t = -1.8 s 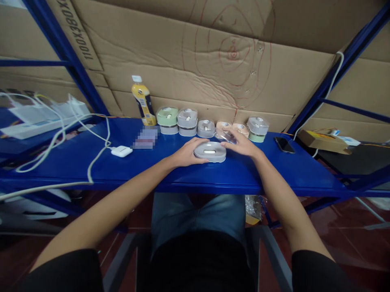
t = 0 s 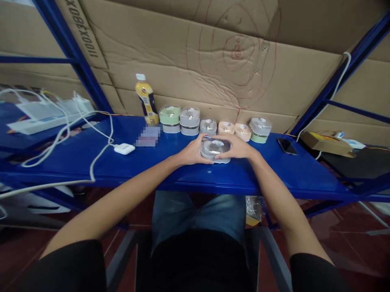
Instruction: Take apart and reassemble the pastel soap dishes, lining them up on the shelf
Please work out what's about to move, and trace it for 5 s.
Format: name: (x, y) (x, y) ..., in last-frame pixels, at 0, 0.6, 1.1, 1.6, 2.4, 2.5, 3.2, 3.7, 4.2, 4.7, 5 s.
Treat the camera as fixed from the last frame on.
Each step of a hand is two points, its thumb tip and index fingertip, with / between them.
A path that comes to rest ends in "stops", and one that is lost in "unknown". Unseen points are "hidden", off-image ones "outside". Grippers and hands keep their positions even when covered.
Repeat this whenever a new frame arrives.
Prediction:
clear soap dish lid: (216, 145) (213, 147) (241, 115) (241, 118) (244, 120) stops
grey soap dish tray: (214, 152) (212, 152) (240, 120) (239, 125) (244, 128) stops
clear soap dish lid: (208, 125) (208, 125) (208, 125) (208, 125) (206, 132) (208, 134) (207, 144) (228, 134) (230, 135) (231, 143) (229, 135)
grey soap dish tray: (208, 131) (208, 131) (208, 131) (208, 131) (204, 139) (206, 141) (206, 150) (210, 150) (205, 139) (199, 137) (211, 148)
left hand: (214, 164)/(212, 136) (212, 164)/(211, 138) (209, 152)/(204, 134) (209, 154)/(206, 137) (208, 150)/(205, 134) (208, 148)/(203, 131) (209, 162)/(206, 132) (210, 158)/(211, 148) (203, 147)/(201, 143) (201, 146)/(195, 143) (210, 158)/(207, 150)
right hand: (215, 159)/(207, 138) (212, 162)/(206, 140) (234, 124)/(245, 115) (235, 121)/(247, 118) (208, 142)/(208, 131) (207, 140)/(211, 134) (206, 158)/(204, 139) (222, 144)/(223, 130) (227, 145)/(228, 130) (228, 150)/(228, 136) (226, 150)/(222, 129)

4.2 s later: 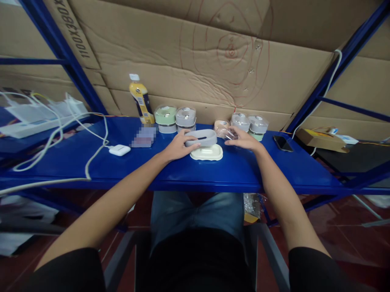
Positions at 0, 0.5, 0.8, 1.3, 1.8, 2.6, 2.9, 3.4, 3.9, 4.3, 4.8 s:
clear soap dish lid: (227, 134) (227, 141) (225, 134) (210, 143) (209, 144) (204, 133) (203, 127) (205, 124) stops
grey soap dish tray: (201, 139) (196, 137) (207, 147) (207, 150) (206, 152) (204, 141) (201, 135) (205, 131) stops
white soap dish base: (207, 152) (207, 152) (207, 152) (207, 152) (213, 159) hidden hidden hidden hidden hidden hidden
clear soap dish lid: (186, 114) (186, 114) (186, 114) (186, 114) (186, 114) (186, 114) (186, 114) (190, 113) (191, 113) (194, 107) (212, 143)
grey soap dish tray: (186, 122) (186, 122) (186, 122) (186, 122) (186, 122) (186, 122) (186, 122) (193, 120) (194, 119) (195, 112) (209, 151)
left hand: (200, 146)/(198, 142) (198, 146)/(192, 142) (207, 157)/(204, 150) (209, 161)/(204, 129) (207, 162)/(206, 133) (198, 142)/(198, 141) (198, 140)/(200, 134) (198, 125)/(192, 112) (195, 122)/(190, 111) (197, 119)/(193, 103) (207, 160)/(214, 141)
right hand: (224, 144)/(225, 129) (225, 149)/(225, 135) (222, 149)/(218, 128) (208, 157)/(202, 137) (208, 159)/(202, 139) (207, 147)/(211, 134) (205, 139)/(206, 133) (205, 140)/(209, 139) (208, 138)/(210, 138) (212, 130)/(215, 128) (213, 158)/(209, 135)

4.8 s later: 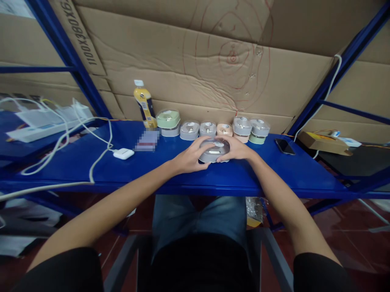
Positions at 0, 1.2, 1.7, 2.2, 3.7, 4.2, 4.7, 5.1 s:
clear soap dish lid: (214, 147) (231, 133) (230, 146) (234, 135) (226, 119) stops
grey soap dish tray: (211, 154) (211, 148) (198, 144) (213, 151) (228, 125) (225, 128) stops
clear soap dish lid: (190, 127) (190, 127) (190, 127) (190, 127) (190, 127) (190, 127) (192, 134) (212, 151)
grey soap dish tray: (189, 135) (189, 135) (189, 135) (189, 135) (189, 135) (189, 135) (197, 140) (211, 158)
left hand: (209, 163)/(216, 145) (207, 157)/(208, 152) (199, 151)/(193, 148) (210, 161)/(208, 151) (230, 126)/(219, 115) (214, 119)/(210, 116) (194, 144)/(192, 137) (207, 168)/(215, 146)
right hand: (216, 162)/(211, 138) (224, 140)/(227, 132) (228, 156)/(227, 141) (225, 144)/(227, 132) (261, 114)/(248, 119) (257, 116)/(244, 122) (243, 120)/(237, 129) (209, 168)/(202, 142)

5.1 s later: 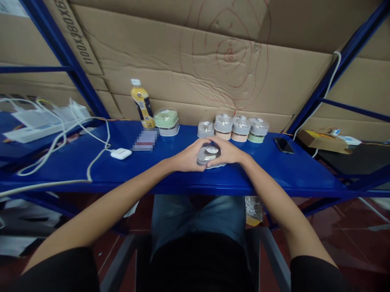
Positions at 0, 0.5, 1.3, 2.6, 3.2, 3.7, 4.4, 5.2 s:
clear soap dish lid: (210, 150) (228, 135) (231, 146) (212, 148) (212, 148) (213, 149) (193, 125) (206, 119)
grey soap dish tray: (207, 157) (210, 154) (196, 144) (209, 156) (209, 156) (210, 157) (194, 130) (206, 126)
left hand: (205, 167)/(214, 145) (206, 163)/(211, 151) (197, 153)/(193, 147) (210, 166)/(207, 135) (210, 168)/(208, 131) (209, 167)/(210, 132) (196, 137)/(184, 121) (199, 113)/(188, 107)
right hand: (207, 167)/(201, 141) (223, 138)/(224, 135) (228, 157)/(228, 142) (209, 162)/(201, 143) (208, 163)/(201, 143) (209, 164)/(202, 144) (225, 129)/(219, 138) (229, 128)/(221, 136)

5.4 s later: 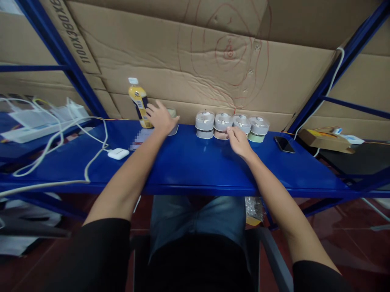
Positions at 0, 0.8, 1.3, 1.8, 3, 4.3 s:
clear soap dish lid: (170, 113) (210, 145) (227, 134) (233, 143) (212, 147) (203, 150)
green soap dish tray: (172, 117) (209, 152) (210, 155) (195, 142) (209, 155) (201, 157)
left hand: (183, 112)/(157, 102) (209, 165)/(209, 134) (208, 166)/(212, 150) (195, 149)/(193, 145) (211, 170)/(209, 136) (204, 168)/(198, 144)
right hand: (227, 127)/(220, 136) (208, 164)/(206, 131) (220, 142)/(222, 131) (231, 153)/(230, 140) (211, 162)/(204, 141) (205, 161)/(205, 137)

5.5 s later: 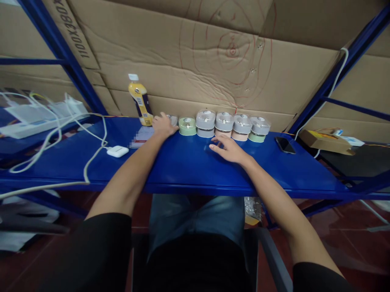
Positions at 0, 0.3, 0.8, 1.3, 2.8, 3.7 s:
clear soap dish lid: (172, 120) (173, 106) (210, 150) (232, 136) (215, 146) (212, 149)
grey soap dish tray: (174, 125) (175, 113) (207, 156) (211, 153) (208, 153) (209, 156)
left hand: (181, 127)/(165, 118) (185, 115)/(164, 103) (208, 168)/(212, 137) (208, 164)/(212, 155) (208, 166)/(207, 139) (208, 168)/(209, 132)
right hand: (208, 147)/(208, 143) (211, 140)/(213, 136) (206, 168)/(202, 137) (222, 140)/(226, 133) (216, 160)/(209, 138) (210, 165)/(202, 142)

